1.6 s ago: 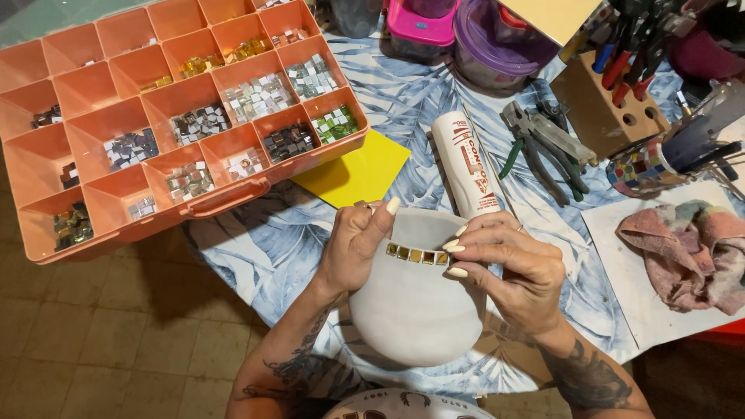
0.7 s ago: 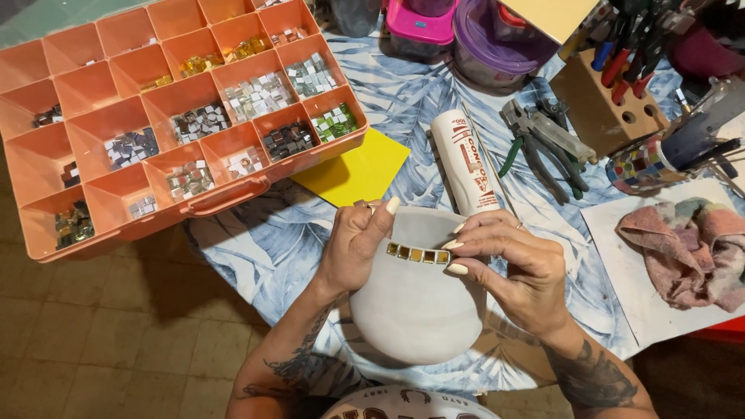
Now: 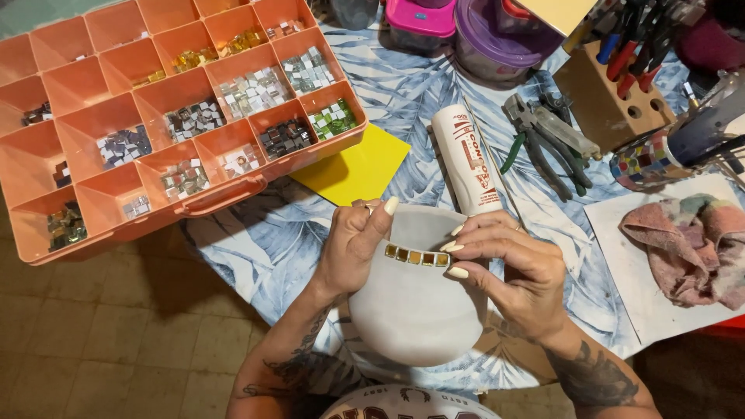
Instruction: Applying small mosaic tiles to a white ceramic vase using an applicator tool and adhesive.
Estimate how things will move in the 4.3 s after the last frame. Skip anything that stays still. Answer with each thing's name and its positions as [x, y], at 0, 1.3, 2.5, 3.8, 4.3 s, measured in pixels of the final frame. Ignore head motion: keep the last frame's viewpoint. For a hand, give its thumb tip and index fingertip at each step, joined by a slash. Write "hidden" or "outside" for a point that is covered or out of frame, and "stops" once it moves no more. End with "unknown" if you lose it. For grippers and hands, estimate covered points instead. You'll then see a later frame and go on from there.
right hand: [448, 266]/[455, 255] [472, 290]/[467, 271] [463, 269]/[452, 248] [465, 267]/[452, 248] [461, 275]/[457, 243]

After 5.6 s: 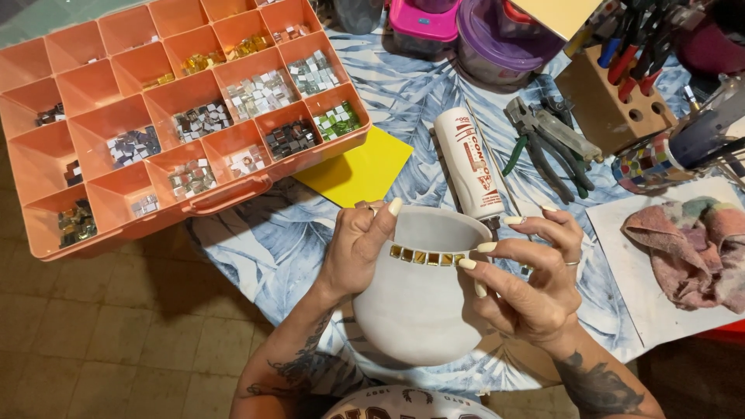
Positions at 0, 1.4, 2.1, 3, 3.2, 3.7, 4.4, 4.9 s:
left hand: [391, 206]/[383, 248] [394, 207]/[380, 251] [395, 212]/[384, 254] [404, 211]/[382, 254] stops
right hand: [477, 278]/[472, 270] [465, 267]/[461, 249] [481, 294]/[498, 241] [477, 311]/[475, 272] [477, 310]/[475, 271] [474, 309]/[473, 267] [477, 306]/[480, 272] [487, 278]/[490, 243]

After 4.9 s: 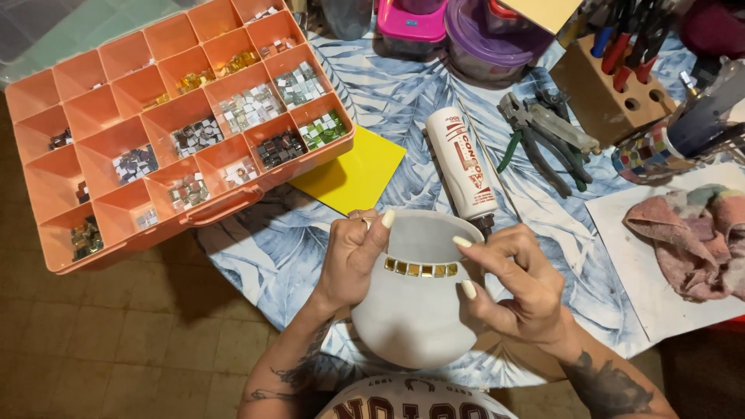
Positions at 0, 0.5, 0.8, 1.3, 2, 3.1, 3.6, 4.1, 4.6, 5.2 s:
long thin wooden applicator stick: [497, 175] [497, 175] [497, 175] [497, 175] [495, 174] [590, 304] [583, 309] stops
right hand: [468, 278]/[467, 244] [456, 272]/[449, 256] [454, 272]/[450, 259] [457, 272]/[453, 259] [519, 216]/[529, 229] [500, 279]/[494, 270] [486, 281]/[478, 272] [479, 281]/[471, 269] [476, 278]/[473, 268] [476, 276]/[470, 267]

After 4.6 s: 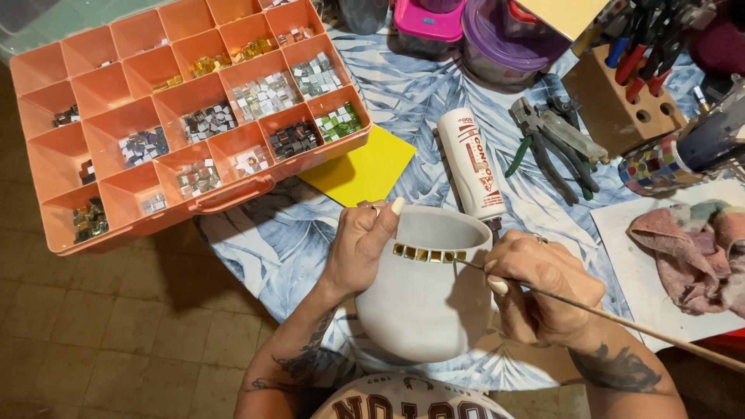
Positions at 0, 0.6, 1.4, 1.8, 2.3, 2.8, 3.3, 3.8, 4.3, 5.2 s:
long thin wooden applicator stick: [603, 314] [604, 312] [648, 247] [591, 224] [610, 290] [599, 298] [591, 297] [586, 293] [591, 289] [589, 297]
right hand: [500, 278]/[495, 268] [500, 276]/[492, 267] [609, 251]/[590, 239] [562, 244]/[523, 247] [509, 269]/[490, 261] [491, 272]/[476, 264] [481, 270]/[469, 259] [477, 267]/[465, 256] [485, 261]/[469, 254] [479, 267]/[466, 259]

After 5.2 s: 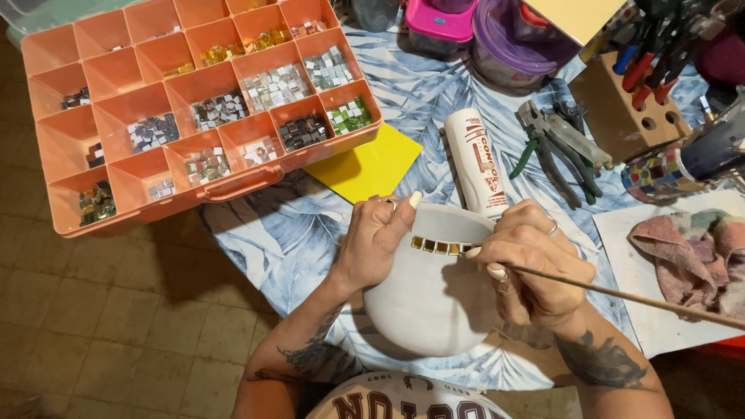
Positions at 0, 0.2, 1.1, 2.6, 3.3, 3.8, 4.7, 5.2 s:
long thin wooden applicator stick: [605, 290] [608, 292] [642, 195] [475, 335] [636, 128] [620, 258] [613, 300] [609, 307]
left hand: [411, 200]/[380, 233] [412, 199]/[379, 234] [418, 200]/[383, 235] [417, 202]/[386, 237] [418, 200]/[382, 235] [415, 201]/[383, 234] [409, 194]/[397, 245] [409, 195]/[394, 246]
right hand: [492, 261]/[477, 254] [492, 264]/[477, 256] [584, 232]/[556, 249] [465, 264]/[504, 216] [562, 200]/[529, 200] [534, 258]/[508, 246] [504, 271]/[484, 260] [500, 272]/[483, 265]

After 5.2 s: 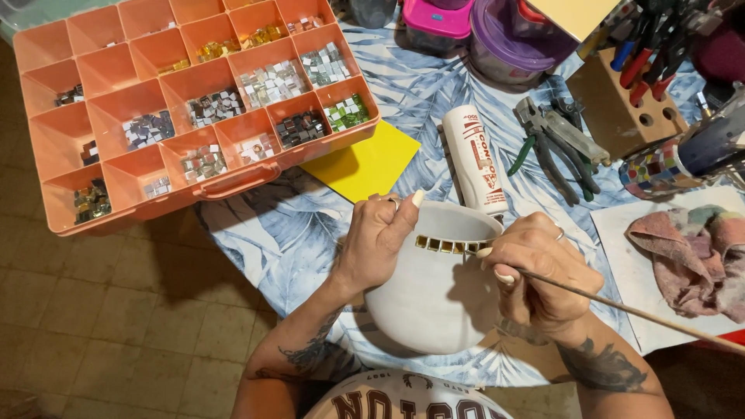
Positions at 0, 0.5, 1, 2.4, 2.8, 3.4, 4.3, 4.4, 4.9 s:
long thin wooden applicator stick: [608, 303] [607, 294] [609, 296] [626, 310] [622, 314] [616, 317] [671, 210] [666, 209] [622, 294]
left hand: [407, 192]/[392, 244] [406, 193]/[392, 244] [407, 193]/[392, 244] [432, 200]/[401, 239] [432, 200]/[400, 240] [433, 201]/[399, 239] [436, 200]/[405, 241] stops
right hand: [498, 268]/[482, 261] [500, 264]/[484, 254] [499, 261]/[485, 252] [537, 283]/[511, 271] [524, 278]/[504, 271] [518, 278]/[500, 263] [622, 221]/[584, 215] [612, 229]/[575, 216] [545, 281]/[520, 262]

